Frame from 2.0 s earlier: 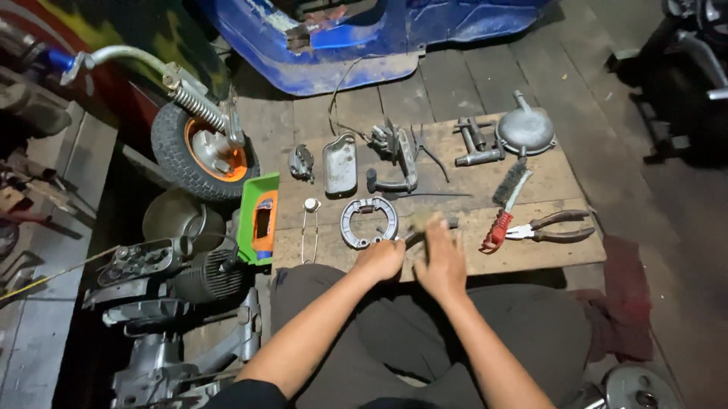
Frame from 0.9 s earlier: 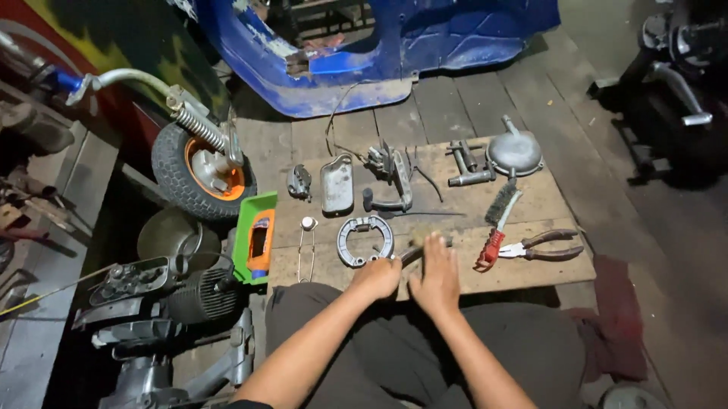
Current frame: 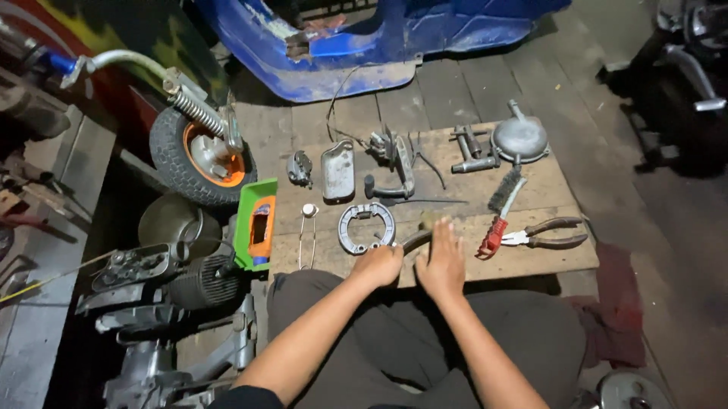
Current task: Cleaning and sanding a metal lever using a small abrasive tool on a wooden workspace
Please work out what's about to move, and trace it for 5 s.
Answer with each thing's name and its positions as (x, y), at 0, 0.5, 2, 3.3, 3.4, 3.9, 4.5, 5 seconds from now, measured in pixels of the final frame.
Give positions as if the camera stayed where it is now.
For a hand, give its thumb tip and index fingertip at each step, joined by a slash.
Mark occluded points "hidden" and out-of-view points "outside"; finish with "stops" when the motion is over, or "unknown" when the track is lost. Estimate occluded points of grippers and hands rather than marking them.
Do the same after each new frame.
small tan abrasive pad: (431, 220) (424, 227) (419, 228) (436, 219) (428, 221) (428, 224) (415, 230) (417, 227)
right hand: (424, 256)/(437, 223) (418, 261)/(426, 229) (410, 264)/(419, 231) (424, 253)/(441, 220) (418, 257)/(433, 224) (423, 254)/(430, 227) (412, 269)/(416, 229) (412, 262)/(417, 228)

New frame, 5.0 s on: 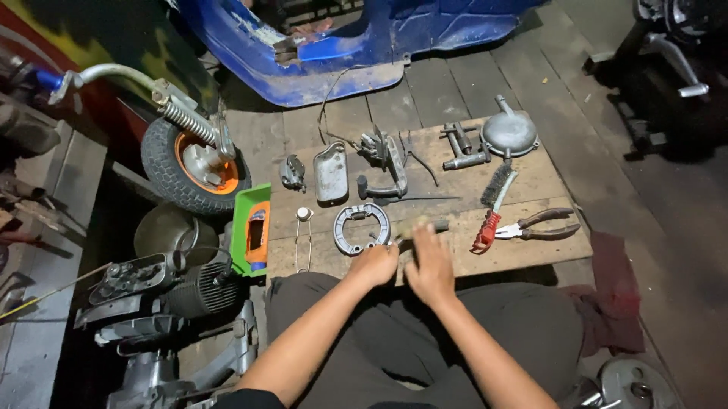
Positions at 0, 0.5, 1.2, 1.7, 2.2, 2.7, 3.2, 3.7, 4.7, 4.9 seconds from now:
small tan abrasive pad: (413, 227) (427, 218) (421, 224) (426, 218) (404, 230) (427, 214) (409, 226) (409, 226) (419, 226) (412, 229)
right hand: (409, 262)/(413, 228) (422, 245)/(432, 218) (411, 255)/(420, 226) (422, 243)/(431, 219) (398, 265)/(403, 232) (420, 247)/(433, 216) (406, 262)/(408, 229) (401, 259)/(409, 227) (414, 258)/(419, 225) (405, 268)/(412, 229)

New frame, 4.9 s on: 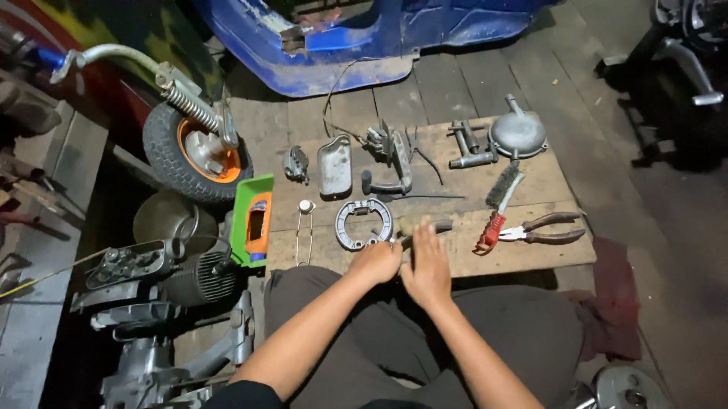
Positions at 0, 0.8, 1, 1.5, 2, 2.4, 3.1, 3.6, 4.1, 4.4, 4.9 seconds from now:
small tan abrasive pad: (416, 226) (430, 219) (430, 217) (407, 227) (406, 228) (427, 220) (406, 226) (418, 219) (432, 212) stops
right hand: (407, 264)/(416, 226) (423, 246)/(436, 219) (423, 246)/(434, 218) (408, 265)/(410, 226) (402, 263)/(408, 228) (418, 251)/(429, 219) (403, 266)/(409, 227) (412, 251)/(420, 222) (426, 244)/(437, 215) stops

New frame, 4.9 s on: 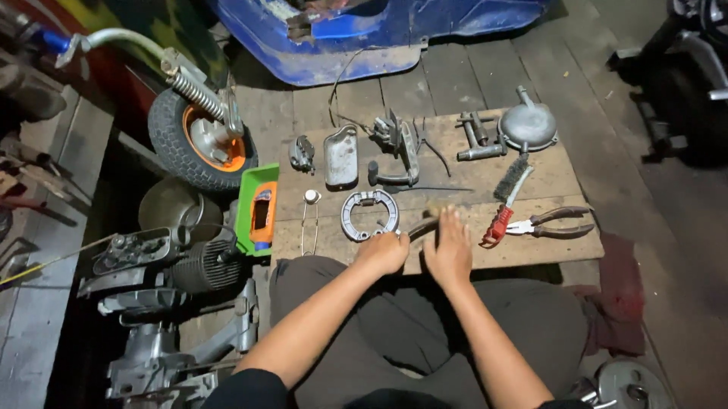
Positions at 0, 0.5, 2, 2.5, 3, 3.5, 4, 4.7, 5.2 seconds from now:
small tan abrasive pad: (438, 209) (419, 215) (437, 208) (422, 216) (420, 218) (430, 212) (427, 214) (427, 214) (419, 215)
right hand: (430, 240)/(443, 210) (413, 253)/(419, 218) (425, 246)/(443, 210) (413, 252)/(420, 220) (410, 260)/(419, 220) (418, 246)/(434, 212) (421, 248)/(430, 216) (415, 242)/(426, 214) (416, 248)/(422, 214)

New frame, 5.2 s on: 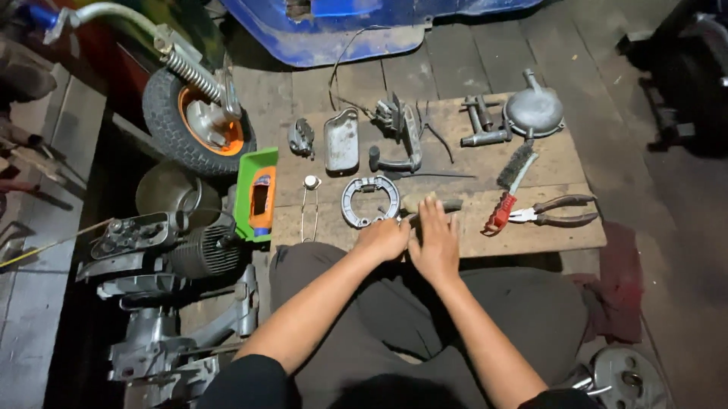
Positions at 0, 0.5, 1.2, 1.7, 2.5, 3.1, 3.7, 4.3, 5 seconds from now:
small tan abrasive pad: (419, 202) (440, 200) (419, 201) (424, 204) (426, 205) (429, 205) (432, 210) stops
left hand: (405, 222)/(395, 235) (413, 219)/(403, 210) (423, 239)/(413, 197) (426, 241)/(419, 203) (427, 242)/(421, 199) (427, 242)/(424, 198) (427, 245)/(429, 200) stops
right hand: (415, 236)/(422, 202) (425, 216)/(440, 195) (420, 231)/(419, 203) (419, 238)/(425, 206) (420, 236)/(426, 205) (424, 236)/(431, 206) (428, 235)/(431, 207) (427, 237)/(436, 206) (426, 240)/(425, 213)

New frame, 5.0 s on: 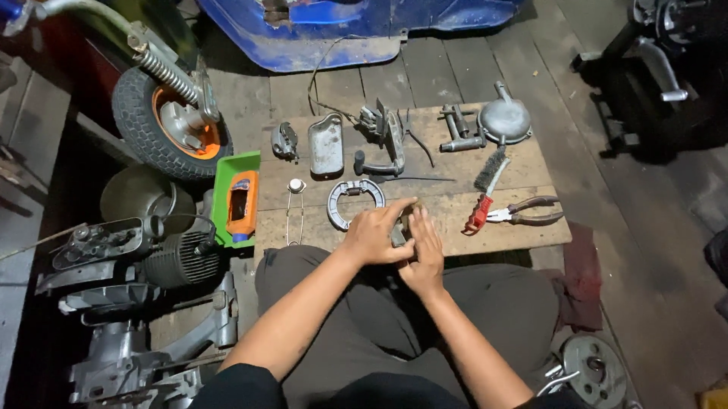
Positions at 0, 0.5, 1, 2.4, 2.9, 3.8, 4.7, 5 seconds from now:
curved dark metal lever: (399, 228) (398, 227) (397, 224) (397, 226) (401, 201) (411, 203) (409, 204) (413, 210)
small tan abrasive pad: (413, 210) (413, 207) (415, 209) (418, 215) (428, 213) (430, 214) (429, 214) (432, 221)
left hand: (409, 246)/(413, 202) (409, 247)/(411, 200) (406, 244)/(407, 197) (408, 241)/(415, 196) (403, 202)/(394, 187) (408, 206)/(393, 216) stops
right hand: (408, 239)/(408, 213) (398, 244)/(407, 214) (411, 234)/(412, 210) (413, 228)/(411, 211) (415, 211)/(420, 204) (420, 214)/(423, 207) (415, 212)/(423, 206) (418, 220)/(425, 215)

